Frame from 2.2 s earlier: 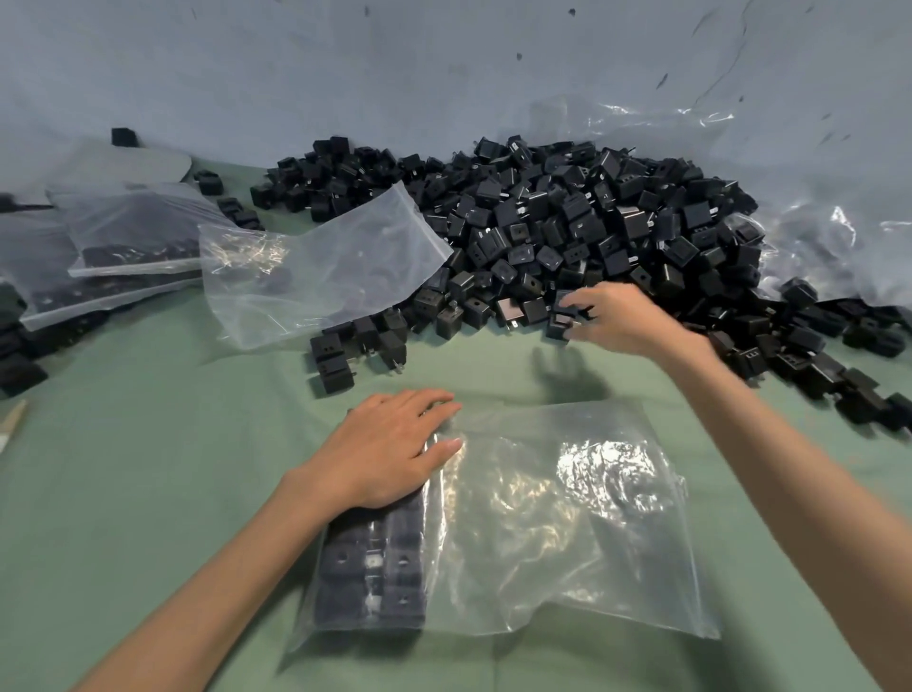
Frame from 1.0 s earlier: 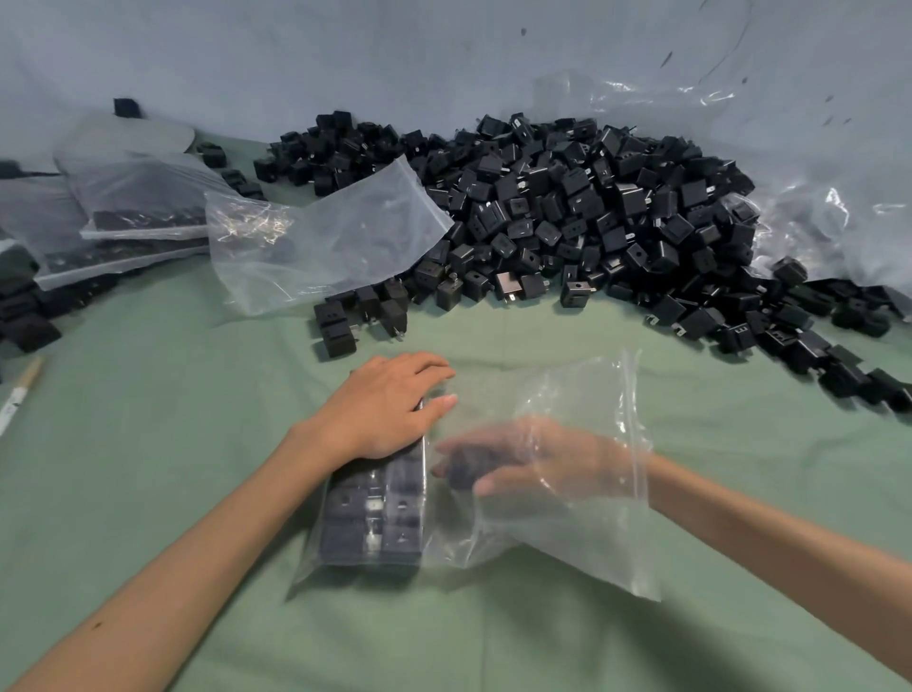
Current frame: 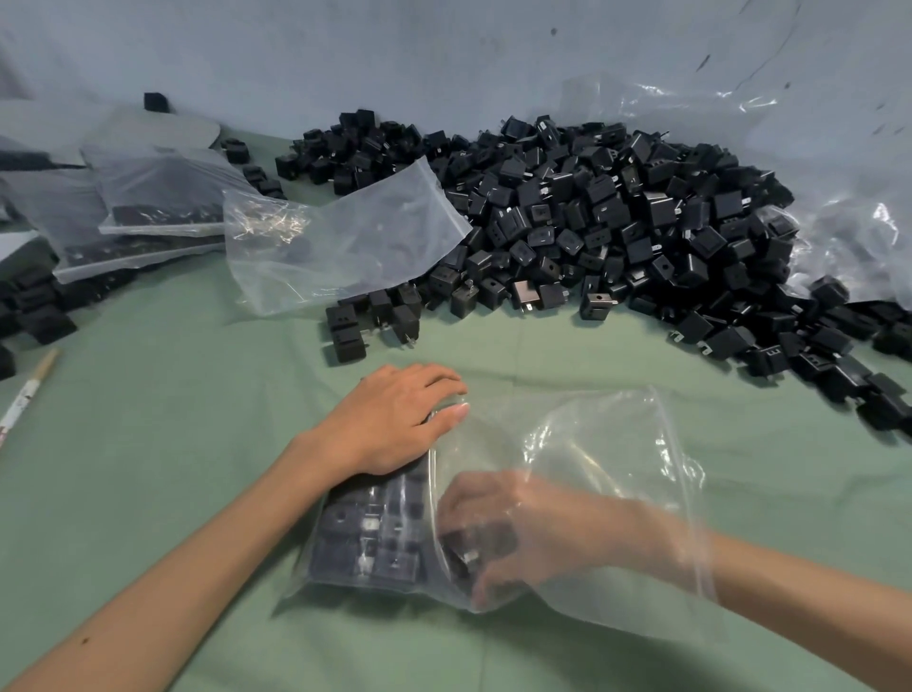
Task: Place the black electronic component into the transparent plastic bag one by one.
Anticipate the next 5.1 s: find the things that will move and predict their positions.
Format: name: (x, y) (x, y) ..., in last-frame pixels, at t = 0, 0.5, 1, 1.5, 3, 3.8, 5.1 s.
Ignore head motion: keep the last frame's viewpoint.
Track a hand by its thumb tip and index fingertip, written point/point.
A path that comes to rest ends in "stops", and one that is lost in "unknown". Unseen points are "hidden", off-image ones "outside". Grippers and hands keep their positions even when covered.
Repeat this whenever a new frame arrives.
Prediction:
transparent zip bag with rows of black adapters: (506, 502) (510, 508) (516, 504) (508, 449) (497, 451) (504, 461) (503, 464)
black plug adapter: (465, 552) (443, 567) (444, 533) (444, 501) hidden hidden hidden
black plug adapter: hidden hidden hidden hidden (467, 480) (444, 483) hidden
left hand: (465, 404)/(468, 386) (465, 403)/(466, 386) (483, 554)/(462, 454) (479, 492)/(463, 397) (484, 500)/(422, 359) (483, 494)/(436, 371) (471, 486)/(443, 386)
right hand: (466, 573)/(440, 532) (458, 570)/(439, 547) (464, 580)/(471, 571) (640, 309)/(626, 308) (470, 482)/(445, 452) (472, 475)/(452, 471) (671, 400)/(656, 400)

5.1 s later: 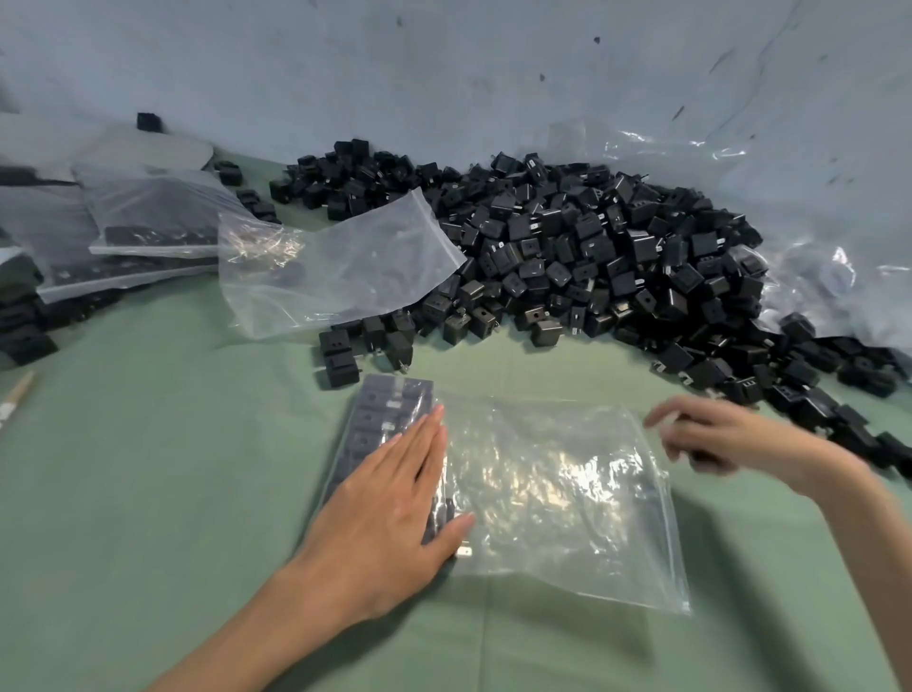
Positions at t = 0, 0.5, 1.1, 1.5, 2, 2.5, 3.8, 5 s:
black plug adapter: (705, 457) (539, 460) (449, 489) (443, 490) (443, 490) (443, 490) hidden hidden
black plug adapter: hidden hidden hidden hidden (545, 333) (636, 475) hidden hidden
black plug adapter: hidden hidden hidden hidden hidden (536, 367) (536, 367) (534, 453)
left hand: (468, 515)/(440, 414) (470, 511)/(431, 404) (469, 504)/(428, 401) (470, 511)/(439, 412) (470, 509)/(438, 413) (470, 513)/(440, 413) (472, 511)/(458, 420) (471, 512)/(458, 421)
right hand: (656, 428)/(643, 429) (534, 474)/(508, 426) (467, 484)/(440, 453) (512, 500)/(469, 471) (540, 353)/(529, 311) (639, 491)/(609, 466) (566, 482)/(557, 492) (538, 457)/(532, 449)

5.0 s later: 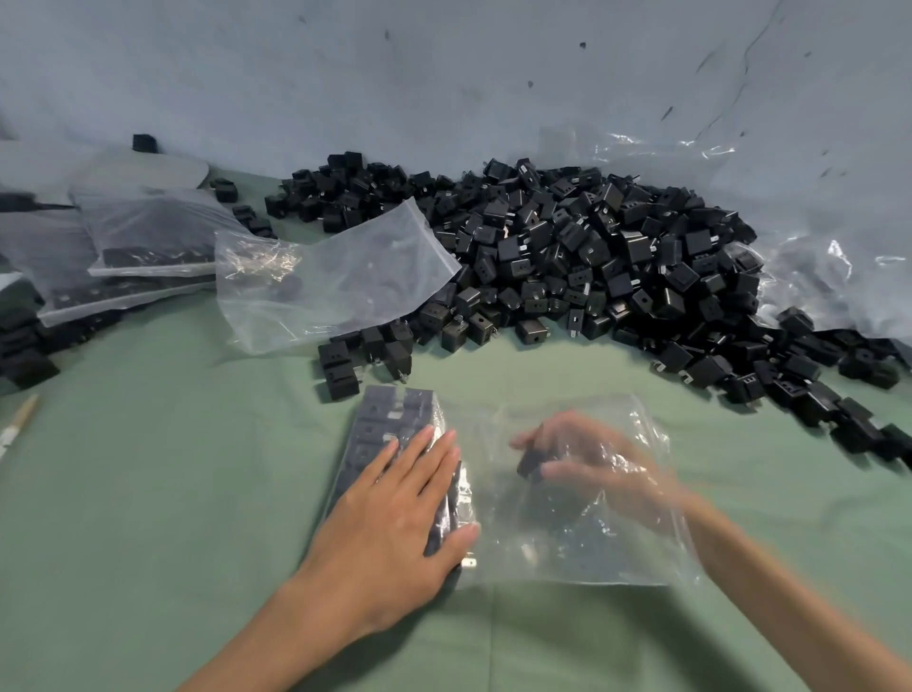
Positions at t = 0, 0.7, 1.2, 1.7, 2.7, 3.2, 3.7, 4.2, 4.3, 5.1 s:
transparent zip bag with rows of black adapters: (506, 492) (502, 506) (501, 514) (504, 504) (503, 512) (499, 502) (496, 503) stops
black plug adapter: (536, 459) (474, 450) (461, 460) hidden hidden hidden hidden hidden hidden hidden
black plug adapter: hidden hidden hidden hidden (680, 493) (482, 437) (465, 421) (457, 424) (459, 433) (452, 435)
left hand: (474, 521)/(459, 430) (474, 529)/(456, 447) (488, 534)/(465, 427) (487, 527)/(469, 427) (487, 528)/(469, 427) (487, 524)/(467, 422) (485, 518)/(472, 426) (480, 511)/(463, 418) (478, 506)/(458, 413) (471, 498)/(452, 412)
right hand: (540, 463)/(534, 454) (491, 447)/(484, 432) (478, 452)/(471, 448) (636, 474)/(604, 474) (652, 475)/(626, 481) (476, 439)/(464, 425) (497, 435)/(468, 409) (463, 451)/(464, 399) (461, 449)/(463, 412) (464, 459)/(452, 417)

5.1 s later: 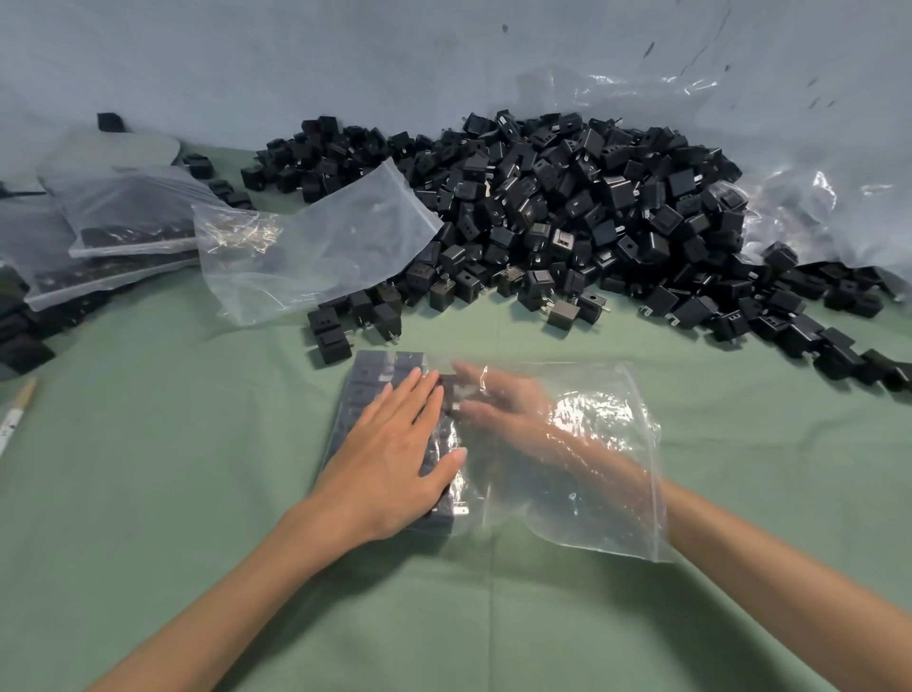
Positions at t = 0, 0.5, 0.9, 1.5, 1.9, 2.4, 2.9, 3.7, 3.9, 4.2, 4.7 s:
black plug adapter: hidden hidden hidden hidden (611, 440) (484, 387) (463, 372) (442, 367) stops
black plug adapter: (590, 308) (590, 308) (590, 308) (590, 308) (590, 308) (590, 308) (590, 308) (590, 308) (590, 308) (590, 308) (627, 459)
left hand: (464, 442)/(442, 364) (469, 443)/(445, 362) (479, 437)/(456, 358) (476, 440)/(454, 359) (478, 439)/(455, 356) (478, 444)/(458, 359) (480, 451)/(457, 362) (442, 387)/(441, 329) (440, 394)/(448, 338) (444, 392)/(444, 344) (420, 381)/(388, 408)
right hand: (458, 411)/(444, 372) (450, 409)/(444, 371) (490, 422)/(467, 389) (551, 328)/(563, 314) (617, 456)/(583, 435) (494, 395)/(480, 375) (485, 381)/(469, 371) (463, 394)/(455, 376) (529, 424)/(508, 398) (601, 317)/(582, 292) (626, 491)/(581, 444)

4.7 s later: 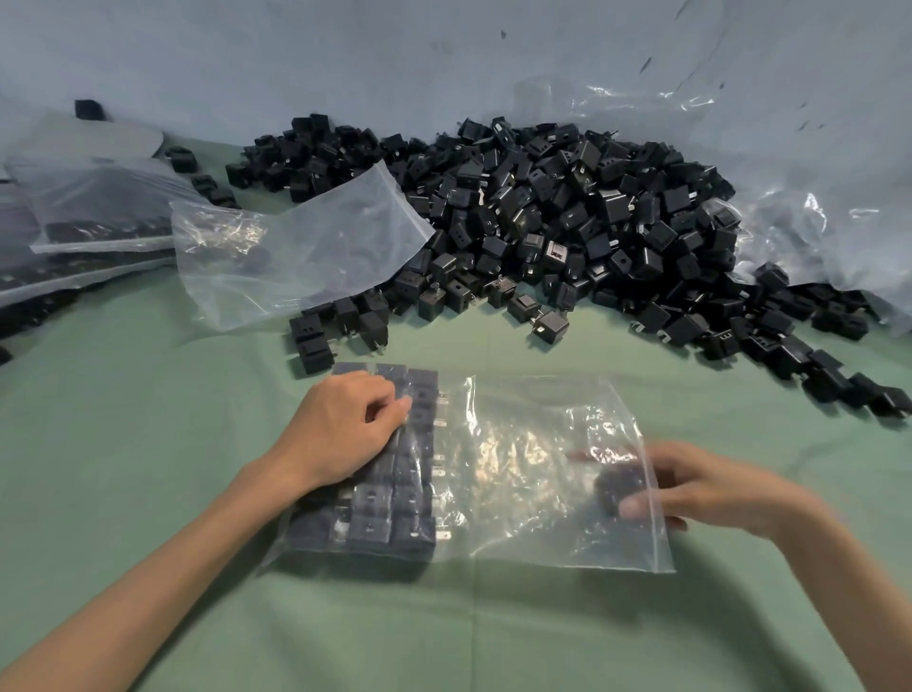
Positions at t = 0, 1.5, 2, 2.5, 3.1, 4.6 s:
black plug adapter: (620, 489) (479, 506) (471, 528) (471, 538) stops
black plug adapter: (551, 325) (551, 325) (551, 325) (551, 325) (551, 325) (468, 504)
left hand: (406, 396)/(371, 425) (408, 401)/(373, 424) (416, 416)/(384, 430) (458, 455)/(419, 458) (490, 535)/(422, 460) (462, 450)/(423, 460)
right hand: (618, 519)/(571, 467) (487, 505)/(467, 487) (489, 501)/(475, 517) (491, 536)/(512, 553) (649, 422)/(638, 436) (470, 501)/(471, 482)

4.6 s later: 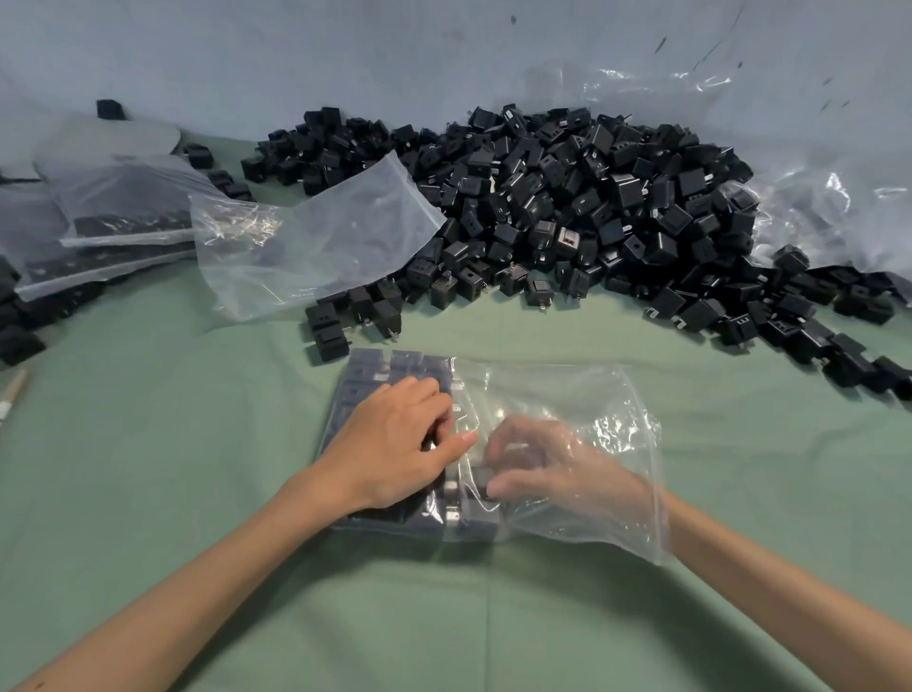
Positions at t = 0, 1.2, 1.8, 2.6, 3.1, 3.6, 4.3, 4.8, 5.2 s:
black plug adapter: hidden (688, 400) (497, 452) (508, 449) (474, 453) stops
black plug adapter: hidden hidden (633, 305) (633, 305) (633, 305) (633, 305) (674, 408) (645, 423) (532, 408)
left hand: (475, 432)/(437, 442) (496, 470)/(436, 443) (494, 477)/(435, 442) (478, 469)/(437, 443) (484, 466)/(438, 443) (488, 449)/(435, 439) stops
right hand: (484, 482)/(484, 464) (651, 378)/(646, 382) (519, 459)/(501, 418) (514, 449)/(505, 434) (491, 457)/(480, 439) (678, 324)/(658, 306) (656, 439)/(636, 401) (650, 418)/(616, 416) (532, 421)/(510, 405)

